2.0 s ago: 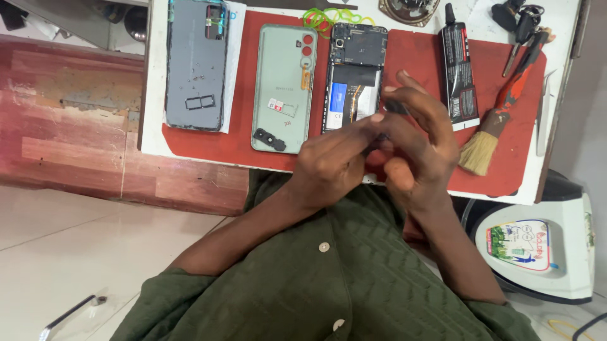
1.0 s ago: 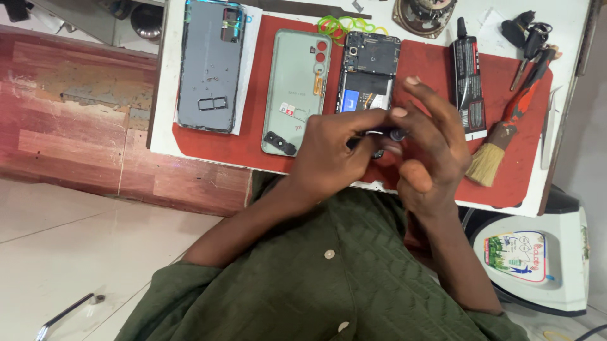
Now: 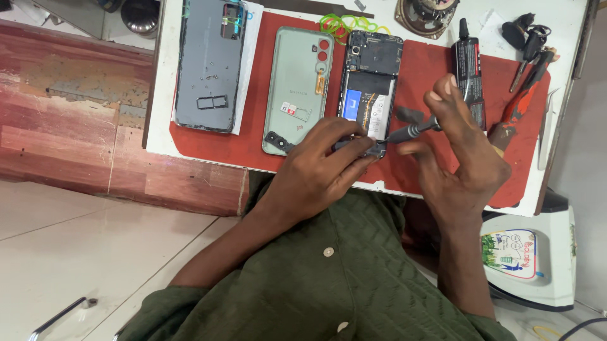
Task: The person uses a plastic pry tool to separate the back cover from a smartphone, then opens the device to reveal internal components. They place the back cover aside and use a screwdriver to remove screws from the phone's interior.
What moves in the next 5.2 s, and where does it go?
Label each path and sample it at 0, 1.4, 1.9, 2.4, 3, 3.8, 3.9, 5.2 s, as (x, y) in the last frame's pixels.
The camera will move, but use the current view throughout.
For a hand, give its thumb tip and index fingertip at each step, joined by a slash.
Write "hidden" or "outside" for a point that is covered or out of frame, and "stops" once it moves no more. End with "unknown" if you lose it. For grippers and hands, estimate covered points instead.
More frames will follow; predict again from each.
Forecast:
silver precision screwdriver: (414, 130) (424, 141) (409, 140) (401, 149) (408, 142) (410, 140) (409, 141) (405, 154)
left hand: (372, 162)/(366, 146) (288, 106)/(285, 101) (366, 148)/(374, 135) (383, 154)/(399, 130) (393, 147)/(419, 127) (390, 144)/(416, 128) (388, 144)/(418, 129) (388, 157)/(421, 134)
right hand: (411, 141)/(436, 101) (432, 148)/(455, 113) (409, 142)/(427, 117) (414, 152)/(406, 132) (419, 140)/(417, 121) (421, 139)/(421, 118) (422, 140)/(421, 117) (436, 201)/(407, 134)

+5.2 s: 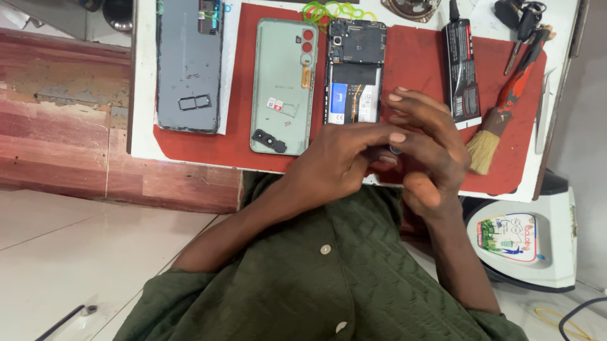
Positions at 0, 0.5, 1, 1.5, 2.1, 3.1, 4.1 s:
silver precision screwdriver: (394, 149) (391, 150) (398, 146) (389, 147) (401, 140) (434, 126) (394, 129)
left hand: (377, 152)/(409, 127) (380, 158)/(397, 136) (377, 182)/(400, 132) (356, 161)/(357, 142) (370, 168)/(369, 144) (372, 153)/(363, 147) (277, 119)/(273, 112)
right hand: (425, 197)/(394, 128) (417, 189)/(391, 131) (420, 190)/(403, 128) (404, 143)/(406, 132) (425, 134)/(413, 112) (423, 131)/(481, 95) (389, 134)/(422, 94)

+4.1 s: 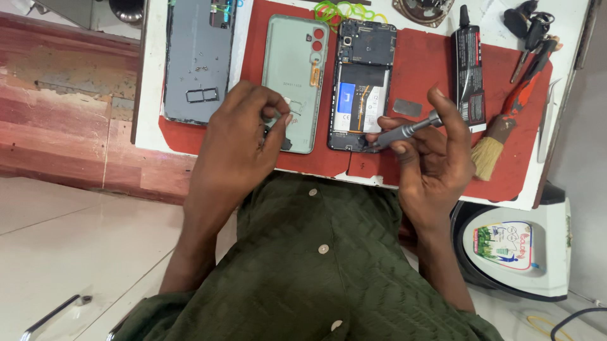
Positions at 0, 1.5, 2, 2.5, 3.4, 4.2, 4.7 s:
silver precision screwdriver: (404, 132) (377, 149) (375, 149) (373, 150) (378, 152) (380, 146) (389, 140)
left hand: (287, 117)/(283, 110) (356, 161)/(366, 135) (362, 150)/(380, 139) (354, 153)/(379, 131) (370, 173)/(353, 154) (347, 162)/(357, 132) (356, 161)/(356, 135)
right hand: (398, 137)/(434, 98) (371, 177)/(385, 130) (379, 188)/(363, 132) (388, 194)/(370, 131) (362, 157)/(383, 140) (380, 152)/(392, 126) (396, 146)/(407, 122)

